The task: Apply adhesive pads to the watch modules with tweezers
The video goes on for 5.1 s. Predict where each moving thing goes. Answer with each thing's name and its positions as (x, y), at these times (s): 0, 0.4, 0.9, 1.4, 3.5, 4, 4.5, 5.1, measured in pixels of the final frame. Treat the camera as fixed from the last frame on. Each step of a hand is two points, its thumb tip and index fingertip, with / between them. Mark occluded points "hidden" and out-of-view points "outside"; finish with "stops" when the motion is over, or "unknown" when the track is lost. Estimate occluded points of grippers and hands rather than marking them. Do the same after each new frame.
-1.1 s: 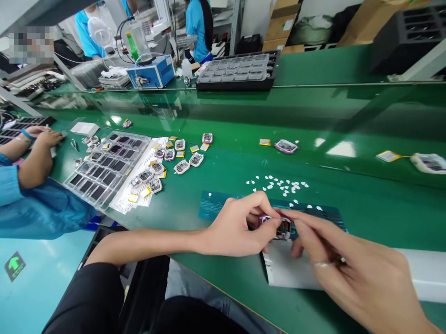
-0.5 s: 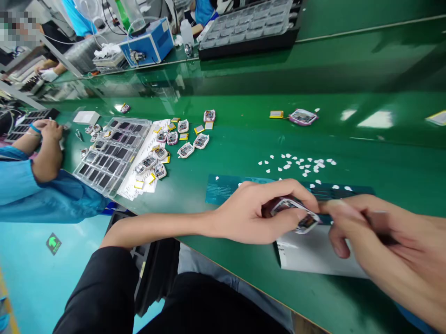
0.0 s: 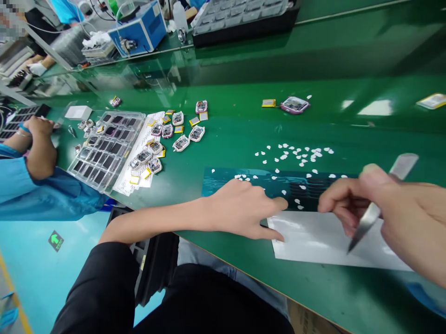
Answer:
pink watch module with battery: hidden hidden hidden hidden (295, 198) (293, 198) (285, 179) (290, 208)
metal tweezers: (380, 204) (335, 203) (319, 198) (314, 197) hidden (359, 191) (401, 167) (372, 174)
left hand: (286, 241)/(265, 214) (289, 241)/(264, 207) (288, 241)/(264, 206) (291, 239)/(262, 208) (301, 212)/(319, 189) (292, 202)/(312, 187) (290, 177)/(295, 179) (290, 207)/(289, 203)
right hand: (352, 168)/(329, 210) (303, 192)/(299, 225) (291, 191)/(288, 222) (292, 192)/(287, 220) unknown

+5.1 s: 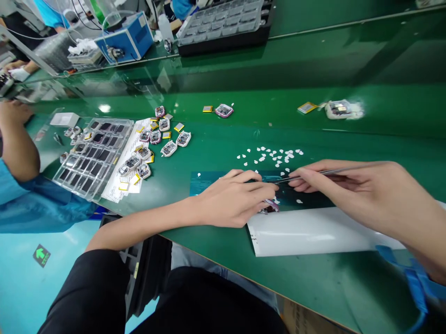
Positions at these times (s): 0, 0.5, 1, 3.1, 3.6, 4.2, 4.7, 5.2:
pink watch module with battery: (268, 206) (270, 211) (243, 156) (228, 146) hidden hidden (195, 116) (195, 116)
metal tweezers: (328, 173) (374, 156) (339, 210) hidden (315, 255) (331, 243) (318, 186) (295, 214)
pink watch module with battery: (224, 110) (224, 110) (224, 110) (224, 110) (224, 110) (215, 130) (266, 196) (254, 187)
left hand: (267, 205)/(268, 201) (268, 213)/(274, 216) (249, 156)/(248, 168) (251, 140)/(236, 149) (202, 111)/(203, 103) (216, 121)/(213, 123) (297, 193)/(272, 175) (268, 183)/(270, 176)
right hand: (298, 174)/(294, 188) (338, 150)/(321, 153) (319, 207)/(297, 181) unknown

